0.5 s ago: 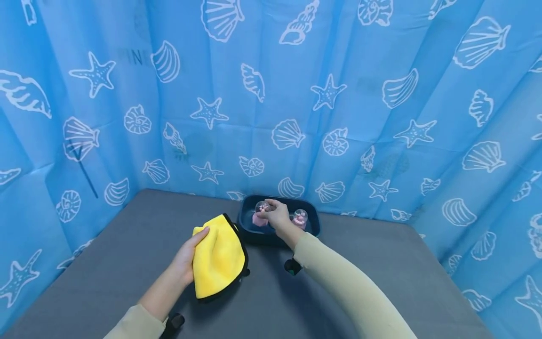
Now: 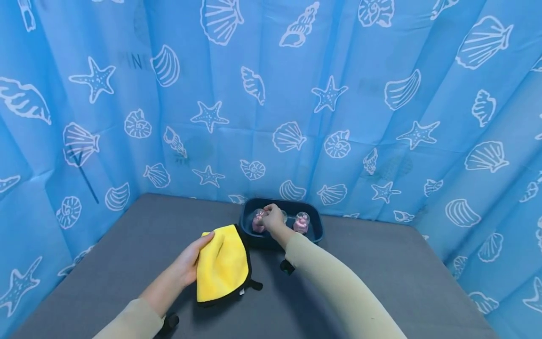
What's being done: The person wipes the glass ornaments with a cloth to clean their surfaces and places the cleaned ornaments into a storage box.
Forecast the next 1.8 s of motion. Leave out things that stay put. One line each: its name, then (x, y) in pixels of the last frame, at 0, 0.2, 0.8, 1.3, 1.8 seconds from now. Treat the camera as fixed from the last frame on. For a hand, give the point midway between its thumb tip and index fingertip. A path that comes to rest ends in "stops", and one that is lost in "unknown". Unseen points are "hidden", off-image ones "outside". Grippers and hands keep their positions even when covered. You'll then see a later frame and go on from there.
yellow cloth with black trim: (223, 265) (219, 265) (212, 263) (213, 259) (211, 258)
left hand: (223, 235) (222, 237) (213, 243) (206, 234) (200, 232)
right hand: (267, 216) (265, 217) (265, 214) (283, 211) (310, 217)

